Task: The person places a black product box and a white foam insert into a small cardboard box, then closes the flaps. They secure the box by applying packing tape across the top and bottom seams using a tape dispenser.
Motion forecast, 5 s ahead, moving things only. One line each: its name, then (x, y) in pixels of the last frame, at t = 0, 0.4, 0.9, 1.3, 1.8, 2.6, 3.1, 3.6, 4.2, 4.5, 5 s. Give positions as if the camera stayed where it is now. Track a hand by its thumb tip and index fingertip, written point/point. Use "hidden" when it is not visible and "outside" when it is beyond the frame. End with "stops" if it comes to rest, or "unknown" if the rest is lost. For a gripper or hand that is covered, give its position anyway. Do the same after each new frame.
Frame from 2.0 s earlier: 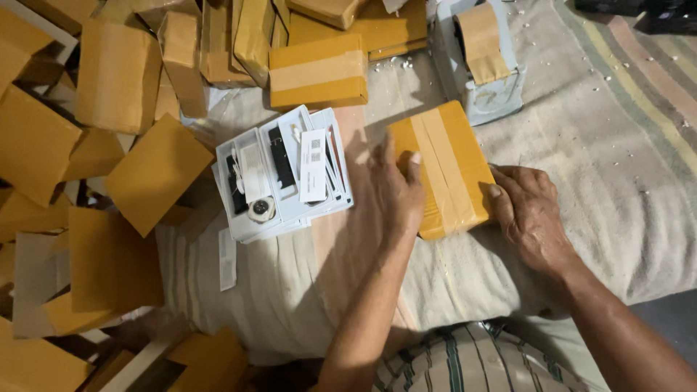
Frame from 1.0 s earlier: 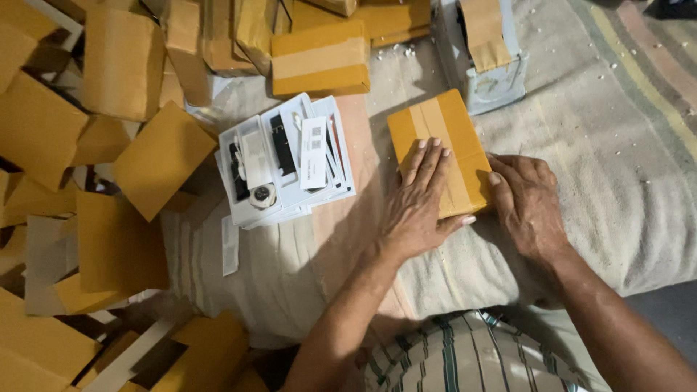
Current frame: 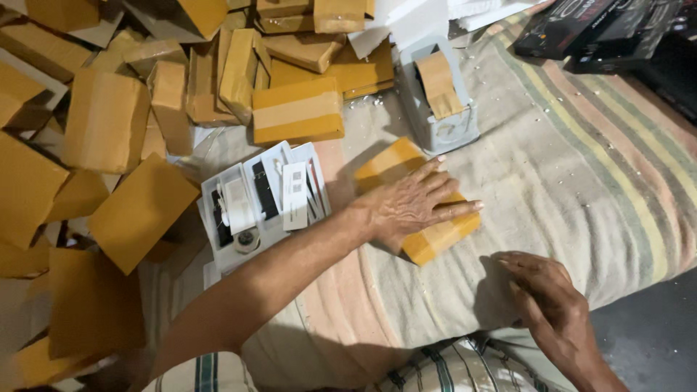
taped yellow cardboard box: (417, 199) (470, 187) (474, 208) (471, 229) (468, 224) (440, 221) (438, 225) (430, 220) (441, 189) (454, 187) (443, 186)
left hand: (408, 251)/(479, 199) (496, 252)/(422, 150) (469, 224)/(409, 163) (479, 252)/(433, 201) (469, 241)/(435, 219) (344, 211)/(357, 202) (343, 219)/(345, 202) (392, 214)/(362, 196) (357, 249)/(352, 207) (324, 243)/(358, 203) (386, 223)/(376, 191)
right hand: (517, 289)/(509, 264) (474, 228)/(510, 163) (430, 215)/(447, 173) (446, 257)/(479, 200) (418, 264)/(459, 209) (368, 231)/(375, 187) (394, 226)/(407, 176) (475, 195)/(490, 159) (473, 209)/(474, 163) (355, 237)/(359, 189) (484, 194)/(500, 153)

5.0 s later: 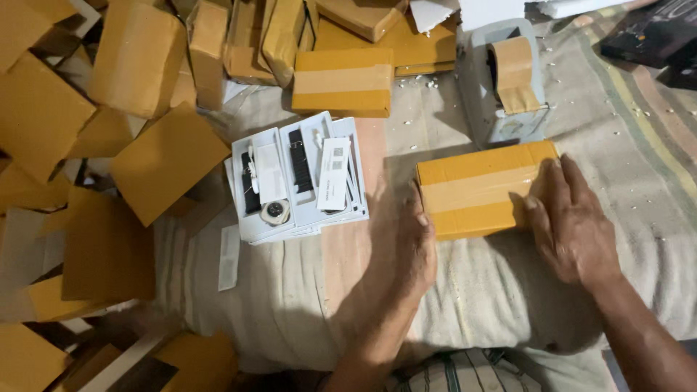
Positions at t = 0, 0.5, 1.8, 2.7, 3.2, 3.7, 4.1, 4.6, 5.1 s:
taped yellow cardboard box: (488, 188) (482, 213) (492, 261) (499, 299) (484, 243) (520, 248) (547, 243) (565, 267) (552, 248)
left hand: (422, 219)/(414, 181) (424, 229)/(404, 196) (465, 253)/(453, 228) (473, 235)/(459, 209) (405, 191)/(408, 179) (510, 284)/(444, 192) (545, 296)/(487, 206) (472, 280)/(512, 232) (445, 238)/(445, 201)
right hand: (530, 204)/(556, 163) (507, 245)/(547, 195) (529, 268)/(523, 225) (531, 281)/(517, 246) (556, 300)/(544, 256) (560, 297)/(556, 269) (566, 285)/(559, 254) (611, 253)/(588, 226) (638, 275)/(632, 236)

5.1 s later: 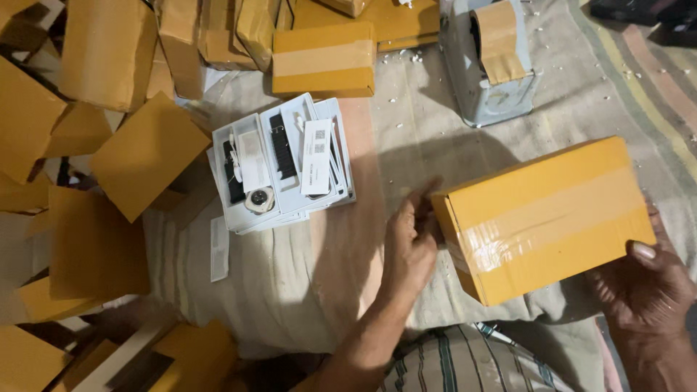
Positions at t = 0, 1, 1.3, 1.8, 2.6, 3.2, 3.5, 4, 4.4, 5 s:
taped yellow cardboard box: (543, 220) (563, 228) (560, 227) (500, 226) (515, 245) (510, 231) (529, 230) (524, 227) (487, 234) (495, 244)
left hand: (436, 216)/(434, 179) (427, 209)/(449, 200) (409, 208)/(446, 190) (362, 202)/(404, 194) (409, 262)/(424, 203) (451, 259)/(388, 200) (480, 269)/(406, 214) (485, 260)/(403, 200) (459, 180)/(426, 139) (471, 193)/(448, 140)
right hand: (630, 242)/(625, 204) (642, 279)/(626, 257) (644, 279)/(634, 248) (571, 289)/(607, 210) (642, 215)/(605, 178) (596, 179)/(561, 161) (597, 177)/(563, 161) (598, 183)/(567, 167) (536, 250)/(522, 209) (519, 279)/(525, 229)

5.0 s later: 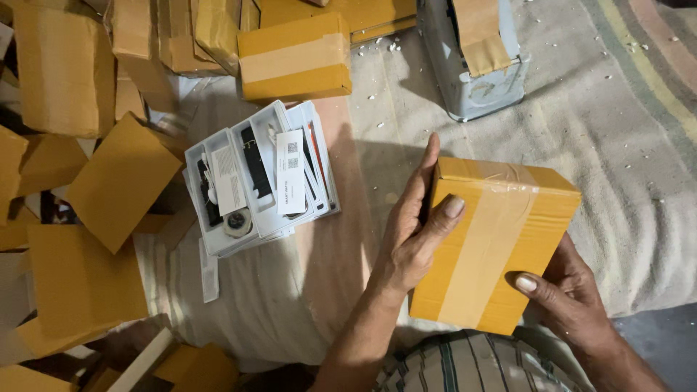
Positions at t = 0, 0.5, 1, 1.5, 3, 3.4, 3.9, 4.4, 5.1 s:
taped yellow cardboard box: (492, 245) (487, 246) (533, 246) (528, 247) (477, 189) (461, 194) (460, 204) (443, 215) (441, 215)
left hand: (458, 201)/(432, 138) (489, 233)/(420, 143) (504, 293)/(471, 209) (508, 285)/(471, 213) (441, 221)/(431, 198) (389, 212)/(368, 180) (387, 235)/(361, 204) (371, 264)/(340, 231) (373, 281)/(345, 249)
right hand: (522, 276)/(527, 220) (519, 276)/(523, 222) (537, 278)/(571, 207) (534, 272)/(564, 206) (595, 204)/(577, 181) (565, 263)/(574, 227) (549, 269)/(558, 224) (543, 277)/(545, 229) (542, 265)/(545, 213)

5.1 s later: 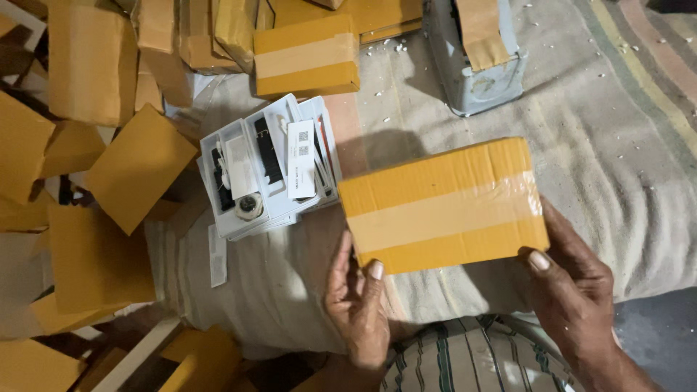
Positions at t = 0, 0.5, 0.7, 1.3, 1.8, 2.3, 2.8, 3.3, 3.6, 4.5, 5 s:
taped yellow cardboard box: (442, 207) (469, 235) (470, 257) (482, 241) (488, 242) (490, 254) (487, 237) (500, 242) (484, 240) (486, 230) (501, 194)
left hand: (376, 270)/(349, 240) (393, 280)/(366, 233) (427, 257)/(401, 213) (444, 242)/(418, 196) (444, 250)/(420, 201) (446, 245)/(427, 204) (453, 231)/(425, 194) (488, 254)/(436, 205) (443, 225)/(421, 194) (445, 302)/(441, 249) (460, 265)/(437, 200)
right hand: (539, 255)/(542, 205) (543, 209)/(532, 172) (520, 198)/(504, 168) (531, 178)/(514, 148) (545, 192)/(525, 151) (539, 183)/(519, 157) (531, 168)/(512, 147) (544, 180)/(523, 159) (522, 181)/(506, 161) (551, 307)/(532, 247) (551, 253)/(572, 172)

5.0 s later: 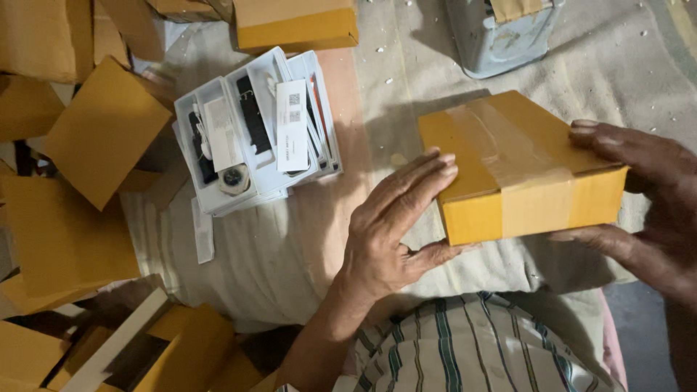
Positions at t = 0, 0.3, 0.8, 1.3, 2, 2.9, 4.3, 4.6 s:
taped yellow cardboard box: (517, 169) (516, 104) (511, 123) (532, 129) (527, 182) (518, 200) (514, 233) (513, 235)
left hand: (466, 244)/(446, 175) (454, 156)/(428, 85) (451, 118)/(441, 95) (468, 146)/(449, 102) (454, 234)/(431, 160) (461, 239)/(442, 183) (465, 223)/(444, 170) (463, 228)/(439, 173)
right hand: (565, 233)/(600, 146) (567, 134)/(591, 48) (576, 109)/(570, 66) (593, 138)/(603, 77) (624, 232)/(601, 164) (579, 232)/(552, 211) (564, 250)/(543, 218) (562, 254)/(541, 222)

